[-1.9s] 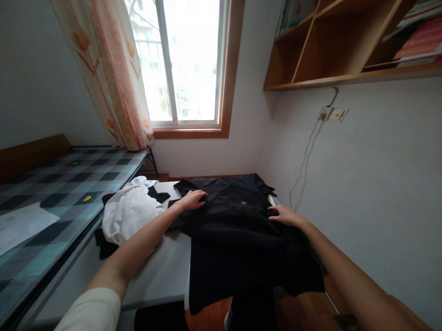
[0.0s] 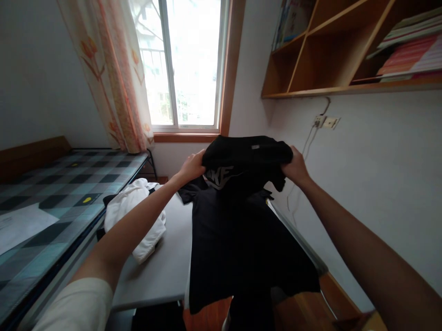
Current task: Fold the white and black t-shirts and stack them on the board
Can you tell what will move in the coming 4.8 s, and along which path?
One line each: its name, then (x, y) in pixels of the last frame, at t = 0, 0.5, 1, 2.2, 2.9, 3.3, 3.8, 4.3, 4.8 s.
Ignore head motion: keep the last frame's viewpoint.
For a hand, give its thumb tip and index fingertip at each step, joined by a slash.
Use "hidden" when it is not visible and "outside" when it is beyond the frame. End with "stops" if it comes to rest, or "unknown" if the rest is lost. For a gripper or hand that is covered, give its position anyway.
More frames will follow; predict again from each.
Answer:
black Nike t-shirt: (245, 165) (252, 221) (241, 239) (228, 209) (228, 216) (231, 218) (233, 218) (236, 222) (241, 233)
left hand: (205, 166)/(210, 157) (208, 170)/(213, 165) (201, 193)/(199, 192) (194, 163)/(191, 165) (186, 182)/(185, 180) (201, 190)/(201, 186) (200, 189)/(200, 186) (200, 193)/(202, 192) (202, 214)/(199, 212)
right hand: (277, 157)/(279, 156) (283, 159)/(280, 151) (255, 194)/(254, 193) (242, 166)/(244, 162) (239, 179)/(240, 173) (263, 185)/(266, 190) (270, 182)/(270, 183) (270, 193)/(269, 196) (272, 210)/(278, 214)

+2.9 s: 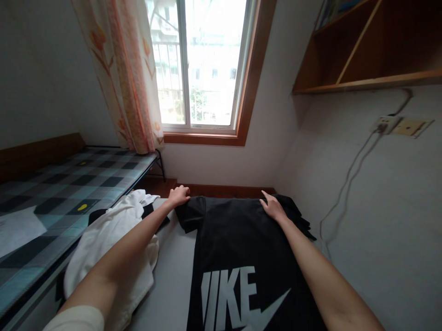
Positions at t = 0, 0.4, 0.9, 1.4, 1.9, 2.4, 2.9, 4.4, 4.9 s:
black Nike t-shirt: (245, 265) (250, 266) (253, 270) (259, 283) (270, 320) outside outside hidden hidden
white t-shirt: (110, 239) (110, 239) (110, 239) (110, 239) (110, 239) (110, 239) (110, 239) (152, 210) (208, 242)
left hand: (191, 198)/(190, 195) (209, 211)/(209, 204) (208, 211)/(209, 204) (207, 217)/(210, 216) (207, 256)/(204, 249) (225, 308)/(221, 279) outside (151, 132)/(149, 141) (218, 206)/(219, 194)
right hand: (261, 199)/(262, 191) (296, 211)/(299, 219) (307, 211)/(307, 210) (308, 228)/(306, 231) (316, 263)/(325, 269) (335, 282)/(336, 292) outside (247, 255)/(246, 247) unknown

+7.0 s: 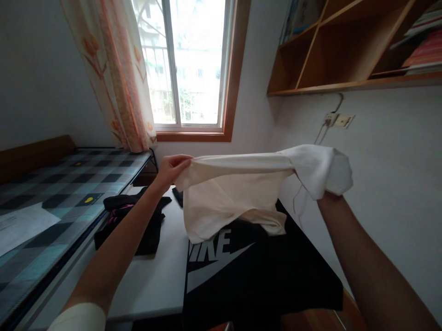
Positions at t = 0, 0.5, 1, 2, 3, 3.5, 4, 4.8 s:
white t-shirt: (242, 188) (229, 209) (218, 227) (218, 227) (218, 227) (245, 198) (259, 275) (235, 242)
left hand: (191, 165)/(193, 165) (220, 197)/(222, 186) (187, 190)/(190, 197) unknown

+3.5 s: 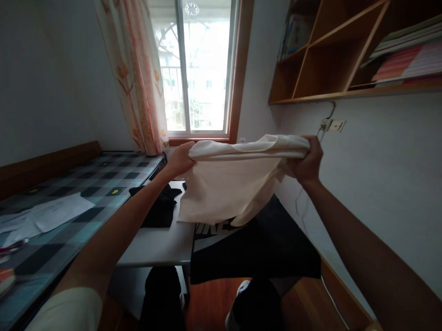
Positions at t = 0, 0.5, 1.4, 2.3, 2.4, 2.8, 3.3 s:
white t-shirt: (235, 177) (245, 231) (234, 228) (228, 219) stops
left hand: (193, 159)/(198, 155) (210, 159)/(213, 156) (209, 191)/(210, 190) unknown
right hand: (288, 151)/(296, 143) (279, 164)/(281, 150) (250, 187)/(247, 184) (238, 182)/(241, 178) (239, 182)/(241, 180) (242, 185)/(243, 183) (242, 185)/(243, 182)

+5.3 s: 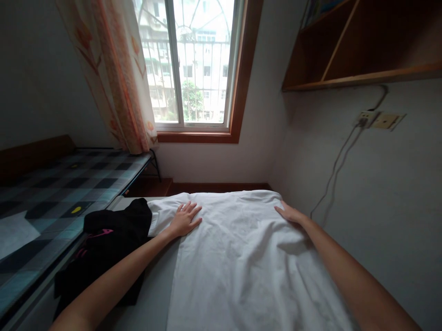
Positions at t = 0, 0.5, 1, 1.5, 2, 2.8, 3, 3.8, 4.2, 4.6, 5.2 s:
white t-shirt: (240, 257) (238, 253) (237, 250) (235, 248) (241, 264) (263, 324) outside outside outside stops
black t-shirt with pink print: (107, 246) (107, 246) (107, 246) (107, 246) (107, 246) (107, 246) (107, 246) (107, 246) (107, 246) (107, 246) (88, 238)
right hand: (276, 205)/(278, 201) (273, 196)/(270, 194) (270, 194)/(267, 195) (262, 191)/(266, 188) (261, 210)/(262, 204) (324, 265)/(331, 274) (336, 273)/(338, 279) outside (377, 313)/(386, 317) (276, 255)/(275, 255) (264, 248)/(264, 249)

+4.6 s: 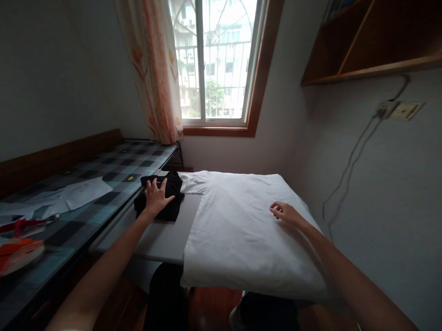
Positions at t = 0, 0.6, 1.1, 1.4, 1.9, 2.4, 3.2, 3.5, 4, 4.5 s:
black t-shirt with pink print: (160, 196) (151, 182) (222, 147) (237, 207) (236, 205) (238, 202) (235, 204) (241, 205) (246, 202) (235, 207)
left hand: (173, 195)/(165, 179) (147, 160)/(138, 157) (206, 112)/(209, 116) (225, 182)/(224, 176) (225, 181)/(223, 184) (205, 161)/(204, 165) (221, 175)/(222, 171) (227, 197)/(230, 186) (219, 185)/(222, 182) (204, 153)/(206, 149)
right hand: (270, 210)/(271, 211) (262, 206)/(263, 209) (268, 193)/(266, 195) (270, 198)/(272, 195) (274, 181)/(272, 175) (278, 179)/(278, 174) (261, 169)/(261, 165) (322, 154)/(324, 157) (392, 159)/(388, 161) (247, 192)/(243, 187)

